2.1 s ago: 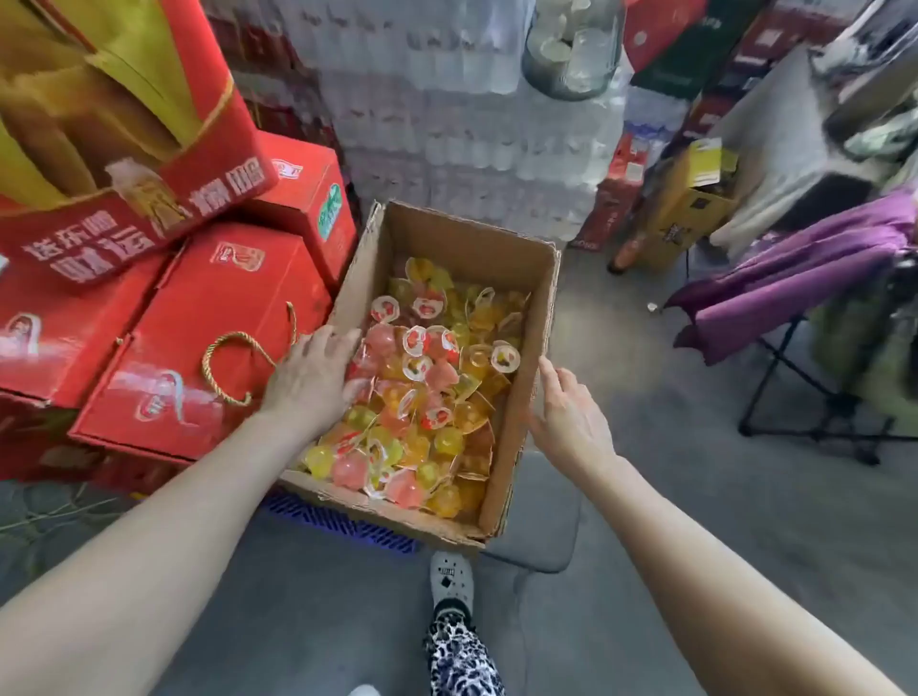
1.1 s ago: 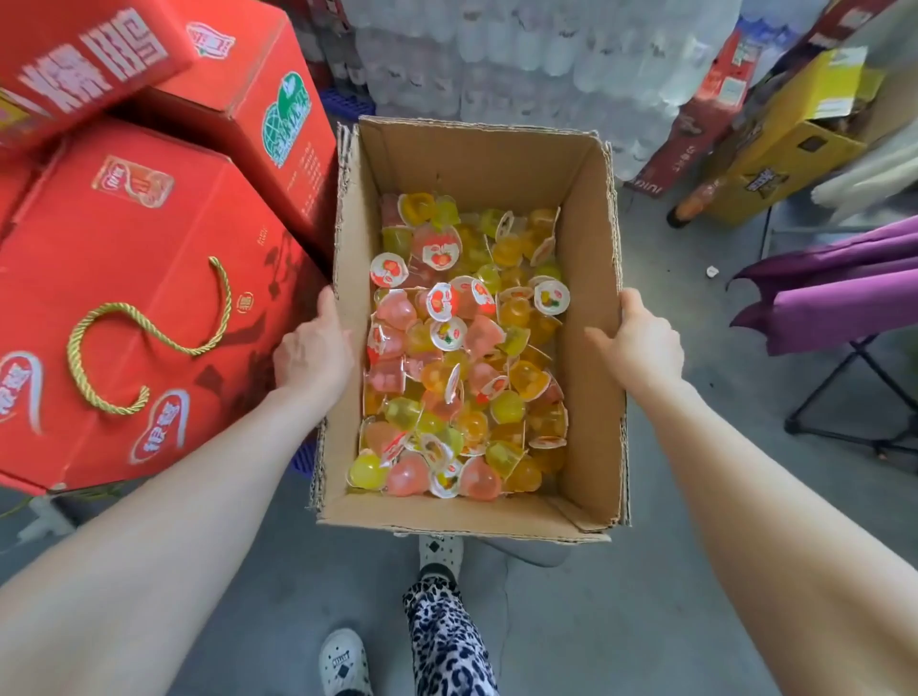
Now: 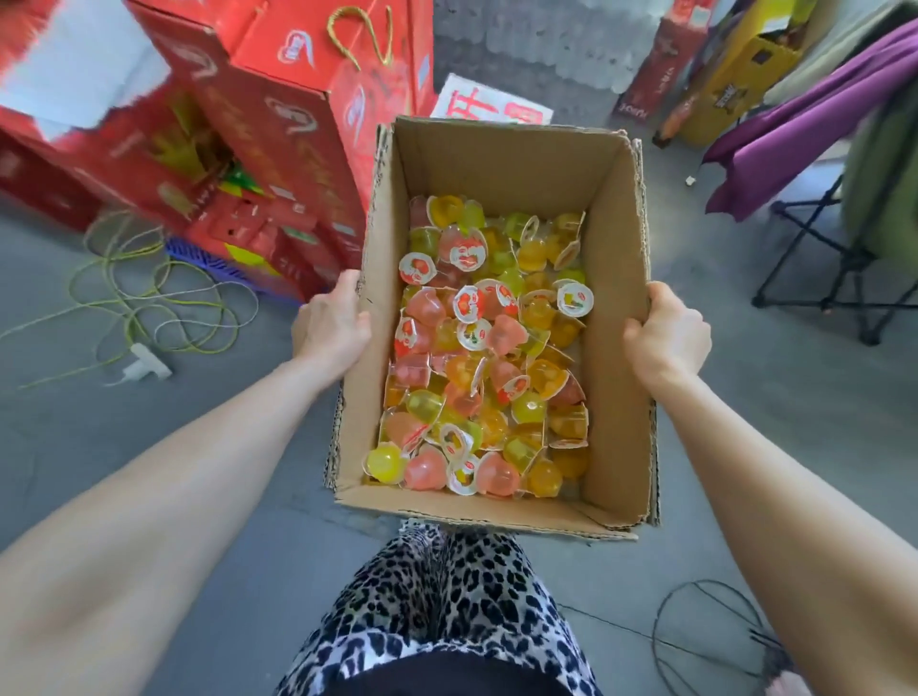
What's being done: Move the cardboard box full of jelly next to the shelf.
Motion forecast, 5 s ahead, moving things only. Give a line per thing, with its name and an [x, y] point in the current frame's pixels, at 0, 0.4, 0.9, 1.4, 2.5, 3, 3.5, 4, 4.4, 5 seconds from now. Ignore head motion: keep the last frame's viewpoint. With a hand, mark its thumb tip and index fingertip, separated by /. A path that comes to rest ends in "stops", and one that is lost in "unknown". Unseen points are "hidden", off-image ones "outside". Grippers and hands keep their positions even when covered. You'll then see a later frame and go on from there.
open cardboard box of jelly cups: [498, 333] [392, 486] outside outside outside outside outside outside outside outside
left hand: [360, 311]/[356, 275] [239, 552]/[213, 512] outside outside outside outside outside outside outside outside
right hand: [643, 318]/[646, 288] [539, 435]/[531, 396] [237, 673]/[213, 633] outside outside outside outside outside outside outside

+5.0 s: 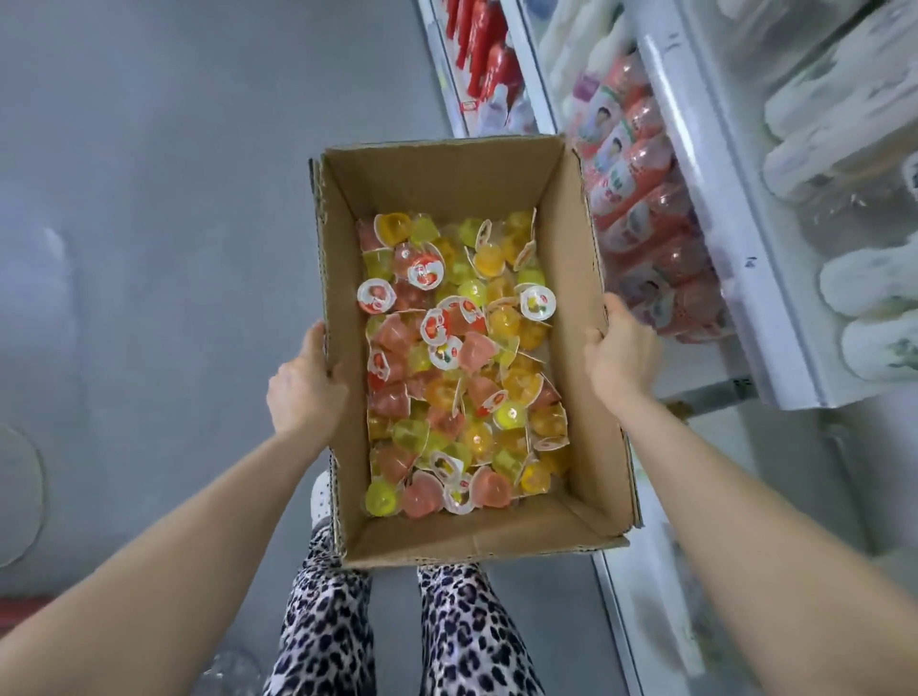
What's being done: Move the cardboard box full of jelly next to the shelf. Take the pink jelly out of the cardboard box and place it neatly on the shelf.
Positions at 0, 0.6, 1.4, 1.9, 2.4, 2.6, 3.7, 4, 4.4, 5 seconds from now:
open cardboard box of jelly cups: [466, 352] [479, 330] [494, 315] stops
pink jelly cup: hidden hidden hidden hidden [489, 343] [503, 346] outside hidden hidden outside
left hand: [326, 371]/[320, 323] [378, 363]/[361, 329] [381, 357]/[367, 318] [425, 324]/[435, 297] [444, 332]/[442, 303] [448, 333]/[439, 305] outside unknown
right hand: [606, 330]/[605, 298] [590, 301]/[590, 277] [592, 331]/[604, 287] [526, 342]/[530, 324] [477, 337]/[498, 329] [488, 348]/[507, 335] outside unknown

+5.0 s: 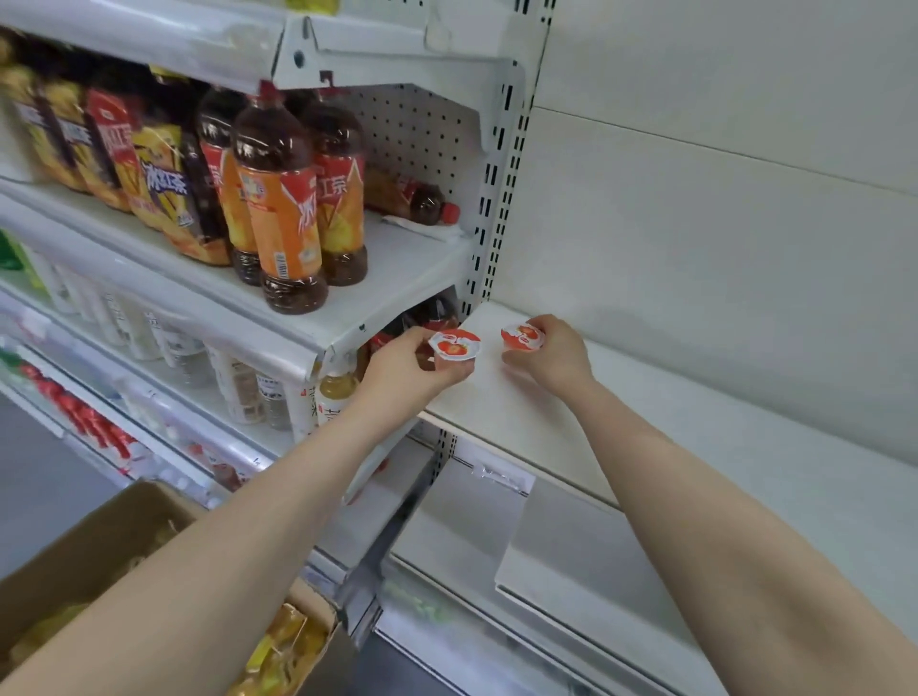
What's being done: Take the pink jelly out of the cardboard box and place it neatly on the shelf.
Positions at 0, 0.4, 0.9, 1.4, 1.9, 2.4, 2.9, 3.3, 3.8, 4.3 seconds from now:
pink jelly cup: [521, 342] [499, 308] [502, 304] [502, 304] [502, 304] [505, 307] [502, 306] stops
pink jelly cup: [453, 349] [448, 337] [474, 341] [525, 353] [557, 335] [550, 323] stops
left hand: [472, 364]/[450, 342] [468, 346]/[447, 331] [493, 351]/[473, 334] [538, 378]/[525, 351] [527, 358]/[518, 315] [498, 331]/[507, 296] [496, 329]/[500, 296] [490, 330]/[499, 290] [312, 475]/[335, 428] [35, 690]/[57, 636]
right hand: [504, 356]/[525, 330] [485, 321]/[503, 305] [490, 317]/[493, 314] [522, 347]/[535, 343] [549, 341]/[562, 336] [542, 324]/[554, 323] [535, 321]/[553, 318] [543, 323]/[564, 296] [407, 513]/[448, 466] outside/[212, 668]

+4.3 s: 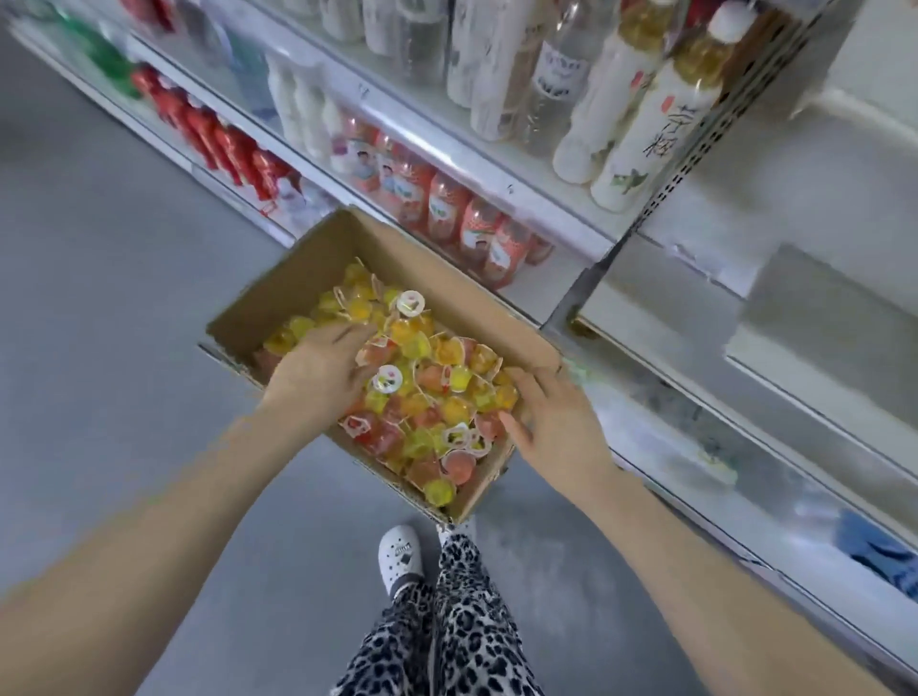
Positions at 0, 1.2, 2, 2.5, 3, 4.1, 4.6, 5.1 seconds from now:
pink jelly cup: hidden hidden [507, 366] [853, 279] outside outside outside outside
pink jelly cup: hidden hidden [391, 353] [636, 263] outside outside outside outside
left hand: [371, 371]/[371, 332] [344, 397]/[350, 387] [418, 361]/[405, 337] [681, 308]/[699, 241] outside outside outside outside
right hand: [505, 413]/[513, 379] [391, 431]/[373, 420] [488, 370]/[504, 343] [873, 295]/outside outside outside outside outside

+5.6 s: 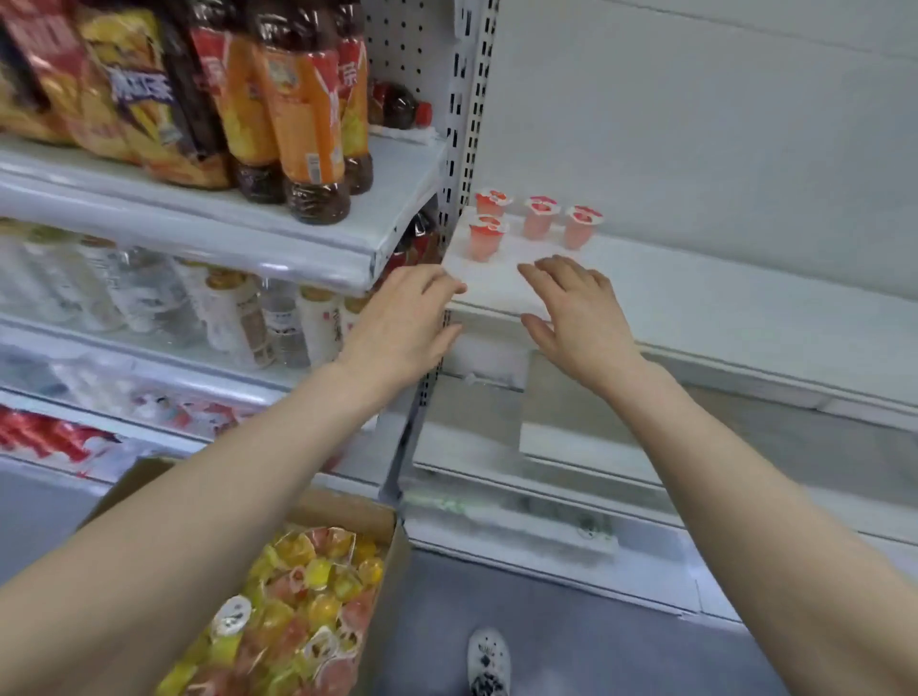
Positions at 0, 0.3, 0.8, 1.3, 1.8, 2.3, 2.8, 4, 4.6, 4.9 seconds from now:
pink jelly cup: hidden hidden hidden hidden [289, 601] [321, 603] [523, 446] [540, 238] [557, 236] [546, 242]
pink jelly cup: hidden hidden hidden hidden hidden [179, 609] [372, 439] [499, 267] [631, 267] [600, 256]
left hand: [455, 329]/[456, 287] [264, 490]/[269, 444] outside/[134, 675] [196, 673]/[184, 658] [206, 676]/[192, 655] [193, 633]/[197, 577] [395, 463]/[392, 392] [524, 279]/[505, 236] [576, 253]/[566, 233] [548, 264]/[547, 227]
right hand: [534, 322]/[530, 273] [413, 488]/[412, 437] [280, 654]/[266, 613] [302, 611]/[275, 584] [283, 623]/[283, 581] [295, 615]/[319, 578] [489, 455]/[532, 427] [539, 282]/[539, 235] [616, 278]/[632, 246] [589, 270]/[601, 239]

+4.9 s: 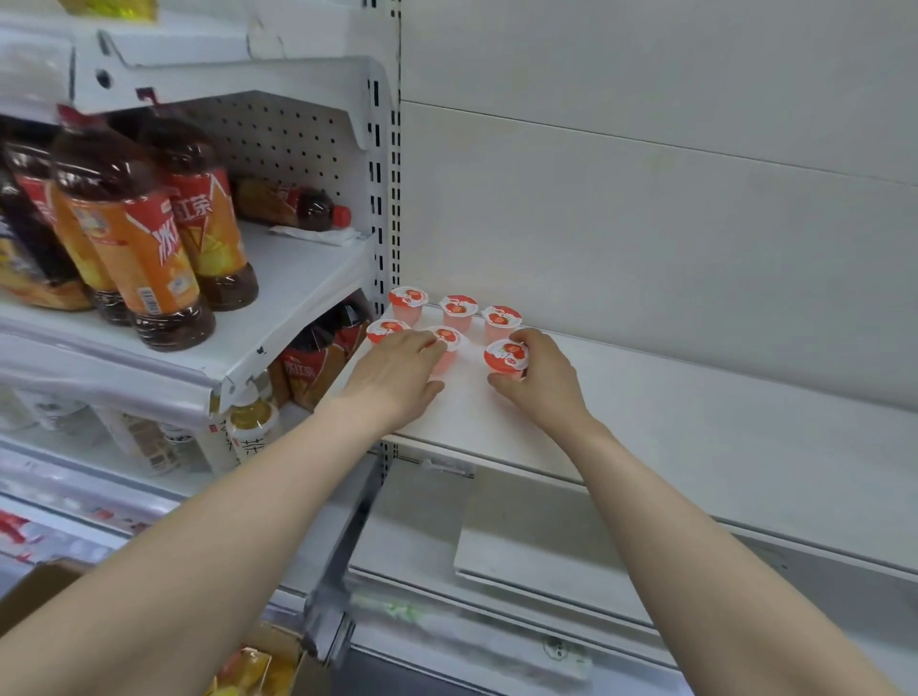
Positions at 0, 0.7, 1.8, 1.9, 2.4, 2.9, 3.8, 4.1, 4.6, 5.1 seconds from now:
pink jelly cup: [442, 349] [443, 340] hidden hidden hidden hidden hidden hidden hidden [289, 424]
pink jelly cup: [506, 360] [494, 350] hidden hidden hidden hidden hidden hidden hidden [337, 442]
pink jelly cup: hidden hidden hidden hidden hidden hidden outside outside outside [274, 638]
pink jelly cup: outside outside outside outside outside outside outside outside outside [113, 626]
left hand: [442, 374]/[445, 333] [423, 364]/[442, 332] outside outside outside outside outside/[115, 694] outside outside [125, 669]/[155, 579]
right hand: [493, 376]/[510, 342] [486, 369]/[499, 341] outside outside outside outside outside outside/[177, 695] outside [244, 657]/[286, 597]

